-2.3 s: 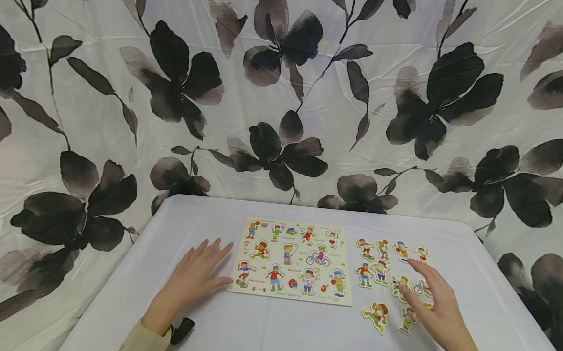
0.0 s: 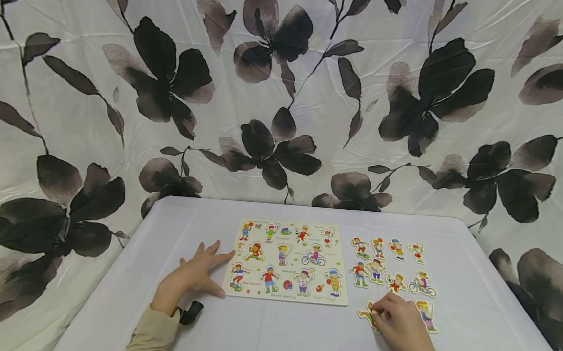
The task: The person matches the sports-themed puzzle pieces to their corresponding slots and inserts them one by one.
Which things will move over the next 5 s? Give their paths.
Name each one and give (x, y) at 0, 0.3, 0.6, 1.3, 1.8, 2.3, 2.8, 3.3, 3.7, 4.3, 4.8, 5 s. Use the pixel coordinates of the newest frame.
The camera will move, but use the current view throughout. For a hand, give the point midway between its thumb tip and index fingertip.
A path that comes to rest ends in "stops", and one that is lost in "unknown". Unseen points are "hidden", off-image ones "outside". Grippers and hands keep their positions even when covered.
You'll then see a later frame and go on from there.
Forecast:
running child puzzle piece: (370, 315) (371, 315) (369, 313) (359, 296) (341, 285) (328, 276) (312, 261) (300, 247) (289, 239) (266, 242) (254, 250) (253, 251)
right hand: (361, 312) (362, 311) (361, 308) (352, 291) (337, 281) (322, 271) (305, 258) (291, 243) (280, 236) (259, 235) (249, 242) (247, 245)

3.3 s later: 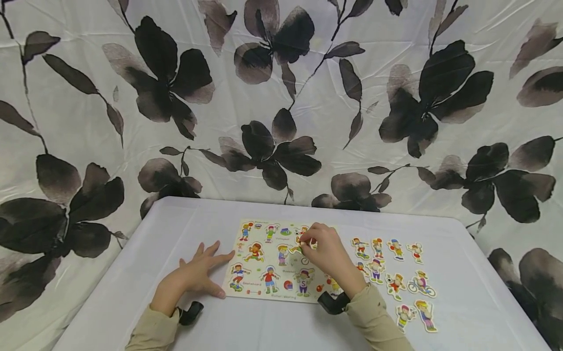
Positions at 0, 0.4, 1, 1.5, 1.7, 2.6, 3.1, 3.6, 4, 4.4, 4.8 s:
running child puzzle piece: (301, 247) (289, 238) (267, 242) (255, 250) stops
right hand: (292, 243) (281, 236) (260, 235) (249, 242) (247, 246) (248, 248) (248, 249) (250, 251) (257, 249) (270, 251) (285, 253)

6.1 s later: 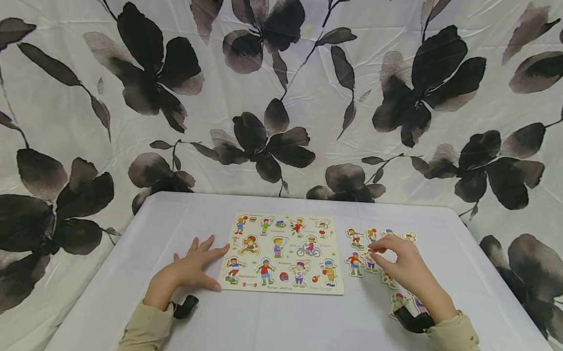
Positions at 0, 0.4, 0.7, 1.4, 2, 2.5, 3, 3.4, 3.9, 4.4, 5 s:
green-shirted racket player puzzle piece: (398, 302) (398, 302) (398, 302) (398, 305) (397, 305) (394, 301) (389, 292) (381, 284) (369, 277) (357, 269) (348, 262)
right hand: (360, 251) (382, 266) (387, 284) (385, 303) (387, 303) (385, 298) (379, 290) (370, 282) (358, 272) (347, 267) (337, 260)

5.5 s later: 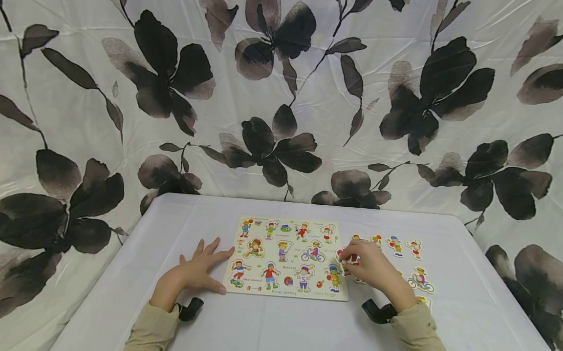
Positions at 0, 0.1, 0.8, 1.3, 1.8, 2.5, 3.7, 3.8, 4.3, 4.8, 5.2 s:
green-shirted racket player puzzle piece: (343, 262) (340, 261) (319, 252) (301, 243) (288, 233) (275, 228) (271, 229) stops
right hand: (333, 261) (330, 260) (309, 251) (290, 240) (279, 229) (267, 224) (262, 227) stops

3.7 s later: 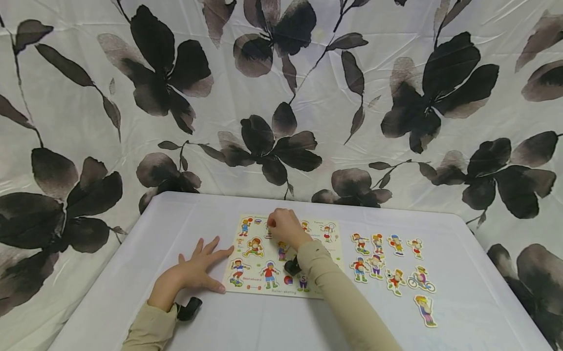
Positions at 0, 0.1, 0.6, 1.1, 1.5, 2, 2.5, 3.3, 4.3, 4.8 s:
right hand: (262, 226) (261, 226) (260, 226) (260, 226) (259, 226) (265, 224) (278, 224) (303, 227) (367, 248) (400, 275)

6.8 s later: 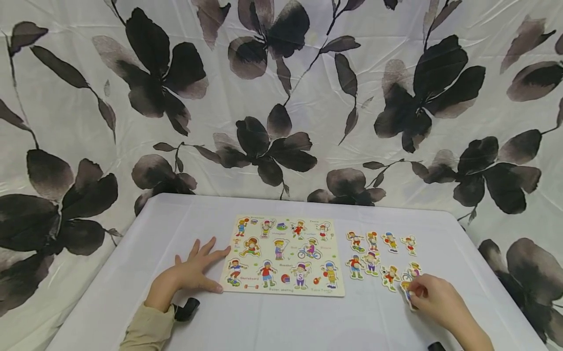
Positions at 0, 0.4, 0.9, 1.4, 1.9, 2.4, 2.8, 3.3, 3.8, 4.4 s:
blond golfer in purple puzzle piece: (410, 296) (400, 287) (385, 277) (364, 265) (348, 257) (328, 250) (311, 245) (295, 241) (279, 246) (278, 248)
right hand: (399, 292) (390, 285) (374, 274) (356, 263) (340, 256) (319, 248) (304, 243) (286, 239) (273, 241) (272, 246)

